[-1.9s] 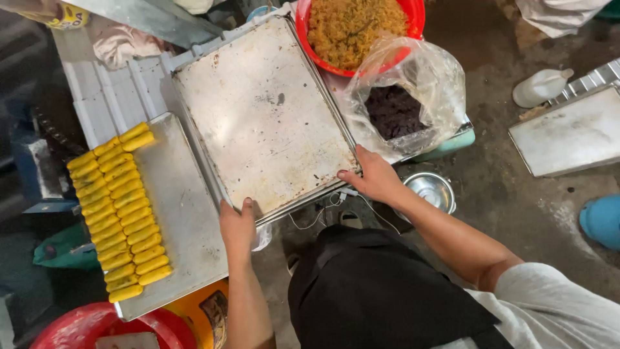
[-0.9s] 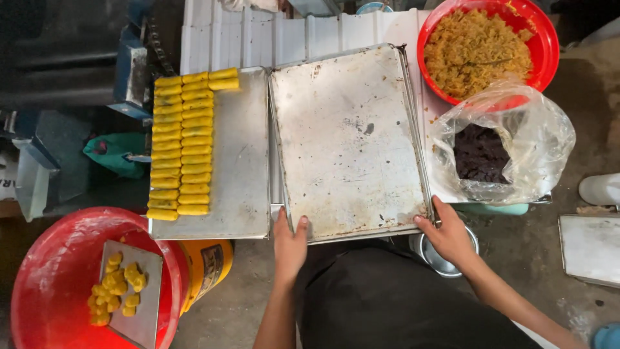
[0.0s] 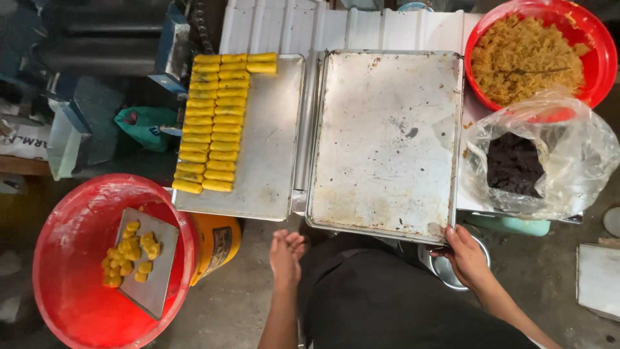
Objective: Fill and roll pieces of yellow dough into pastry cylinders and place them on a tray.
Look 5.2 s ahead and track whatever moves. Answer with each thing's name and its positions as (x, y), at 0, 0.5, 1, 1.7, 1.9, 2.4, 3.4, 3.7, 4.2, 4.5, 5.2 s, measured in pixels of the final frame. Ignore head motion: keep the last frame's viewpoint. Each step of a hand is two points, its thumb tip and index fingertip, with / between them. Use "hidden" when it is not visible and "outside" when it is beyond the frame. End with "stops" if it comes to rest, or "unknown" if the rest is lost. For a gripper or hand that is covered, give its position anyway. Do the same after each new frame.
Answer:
stained metal baking tray: (386, 143) (404, 155) stops
yellow dough piece: hidden hidden hidden (193, 245) (164, 253) (200, 228) (458, 239) (468, 238) (464, 230) (457, 228) (439, 227)
left hand: (276, 233)/(286, 231) (266, 216)/(243, 209) (224, 274)/(220, 270) (195, 248)/(191, 244) (161, 255)/(166, 254) (194, 222)/(197, 221) (456, 245)/(459, 242) (464, 244)/(468, 242) (462, 236)/(463, 233) (455, 229)/(456, 226) (437, 230)/(436, 219)
right hand: (451, 230)/(438, 228) (442, 277)/(449, 271) (425, 263)/(422, 261) (396, 279)/(402, 273) (398, 282)/(400, 284) (211, 248)/(222, 219) (552, 212)/(574, 198) (519, 189)/(536, 168) (516, 189)/(530, 186) (535, 188)/(546, 185) (560, 192)/(569, 178)

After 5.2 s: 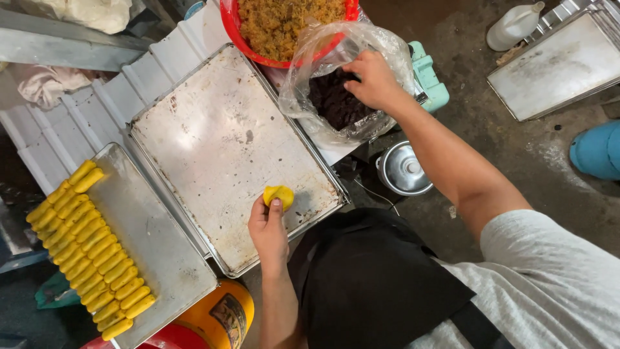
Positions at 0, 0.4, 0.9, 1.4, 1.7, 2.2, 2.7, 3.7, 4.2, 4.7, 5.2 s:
yellow dough piece: (278, 197) (283, 200) (294, 164) (272, 177) (262, 186) (259, 198) (198, 221) (236, 179) (229, 173) (216, 180) (207, 174)
lump of dark purple filling: hidden hidden (315, 152) (274, 177) (259, 187) (258, 199) (197, 221) hidden hidden hidden hidden
left hand: (275, 202)/(273, 191) (279, 204)/(278, 194) (282, 167)/(284, 155) (269, 175)/(267, 168) (243, 189)/(249, 180) (254, 209)/(252, 189) (206, 243)/(191, 202) (228, 203)/(227, 170) (217, 175)/(225, 170) (218, 125)/(197, 99) (225, 179)/(194, 150)
right hand: (348, 85)/(344, 69) (341, 89)/(339, 80) (352, 177)/(319, 141) (301, 180)/(280, 172) (287, 177)/(271, 168) (279, 209)/(254, 166) (211, 237)/(185, 207) (253, 172)/(253, 162) (244, 187)/(245, 171) (254, 187)/(251, 176) (242, 168)/(246, 162)

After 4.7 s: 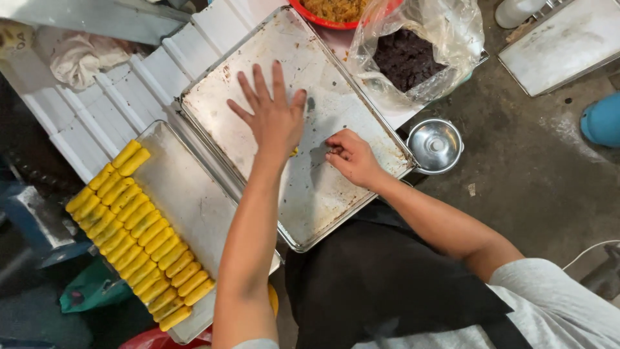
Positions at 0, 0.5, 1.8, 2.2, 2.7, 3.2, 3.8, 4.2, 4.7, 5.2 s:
yellow dough piece: (294, 151) (289, 145) (281, 141) (281, 142) (282, 148) (286, 146) (285, 154) (293, 157) (285, 133) hidden
left hand: (301, 89)/(275, 63) (309, 147)/(277, 118) (302, 171)/(300, 152) (293, 165)/(294, 157) (284, 154)/(286, 141) (290, 148)/(280, 140) (294, 159)/(286, 145) (302, 161)/(289, 135) (276, 86)/(245, 71) (285, 107)/(250, 96)
right hand: (331, 157)/(328, 146) (324, 137)/(327, 130) (311, 168)/(300, 159) (312, 152)/(298, 147) (298, 142)/(289, 140) (293, 146)/(288, 129) (297, 155)/(288, 134) (306, 126)/(305, 98) (309, 125)/(305, 109) (311, 121)/(306, 104)

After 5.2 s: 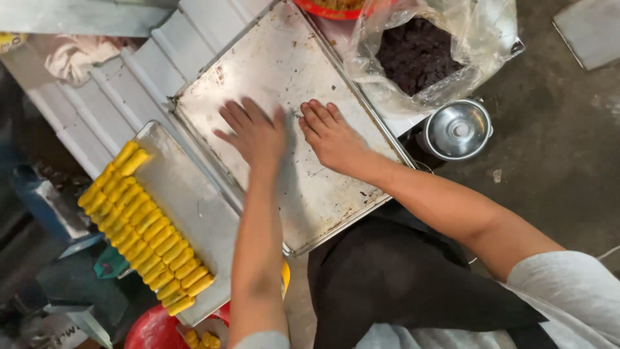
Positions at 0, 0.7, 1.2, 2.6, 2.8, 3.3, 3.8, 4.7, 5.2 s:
yellow dough piece: hidden hidden (256, 177) (256, 177) (264, 162) (254, 171) (152, 166) (153, 155) (141, 146)
left hand: (281, 111)/(243, 98) (300, 125)/(272, 106) (256, 185)/(242, 162) (266, 167)/(253, 146) (283, 157)/(272, 138) (275, 159)/(267, 145) (172, 163)/(167, 151) (182, 153)/(174, 142) (164, 146)/(154, 140)
right hand: (305, 136)/(300, 118) (308, 135)/(303, 117) (302, 153)/(301, 133) (307, 145)/(299, 119) (305, 146)/(294, 123) (295, 150)/(284, 138) (184, 135)/(180, 128) (189, 145)/(179, 137) (174, 137)/(168, 126)

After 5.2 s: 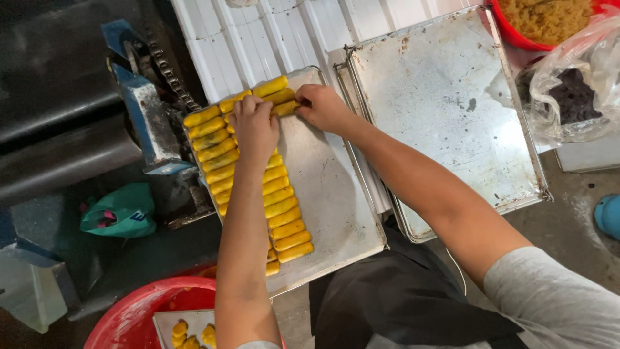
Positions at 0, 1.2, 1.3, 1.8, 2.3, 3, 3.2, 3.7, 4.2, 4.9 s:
yellow dough piece: hidden hidden hidden outside (209, 318) (230, 328) (259, 335) (524, 261) (602, 213) (550, 201)
left hand: (277, 119)/(272, 108) (428, 204)/(409, 155) (384, 213)/(355, 186) (256, 337)/(240, 339) (213, 314)/(198, 326) (234, 329)/(226, 323) (257, 336)/(245, 319) (488, 247)/(491, 246) (560, 215)/(552, 205) (531, 209)/(531, 200)
right hand: (295, 114)/(295, 101) (436, 197)/(428, 177) (422, 230)/(411, 209) (442, 189)/(433, 183) (424, 210)/(420, 199) (401, 236)/(397, 222) (386, 256)/(385, 238) (501, 266)/(494, 254) (587, 220)/(571, 200) (545, 88)/(546, 83)

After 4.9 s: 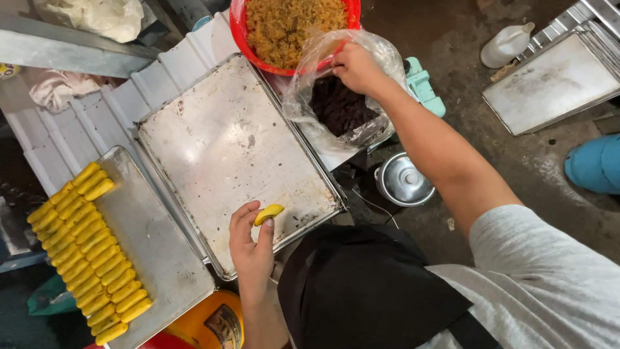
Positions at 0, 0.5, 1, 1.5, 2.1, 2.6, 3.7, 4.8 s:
yellow dough piece: (268, 213) (277, 210) (280, 212) (274, 216) (268, 219) (267, 202) (219, 219) (189, 207)
lump of dark purple filling: hidden hidden hidden hidden hidden (327, 103) (230, 209) hidden
left hand: (271, 222)/(267, 214) (280, 221)/(275, 211) (281, 222)/(277, 212) (277, 225)/(274, 217) (268, 226)/(262, 217) (263, 204)/(259, 196) (228, 209)/(226, 193) (205, 204)/(205, 191)
right hand: (336, 71)/(335, 67) (351, 64)/(340, 58) (339, 94)/(320, 73) (330, 99)/(325, 83) (340, 103)/(339, 92) (335, 104)/(333, 98) (237, 218)/(227, 199) (212, 212)/(215, 193)

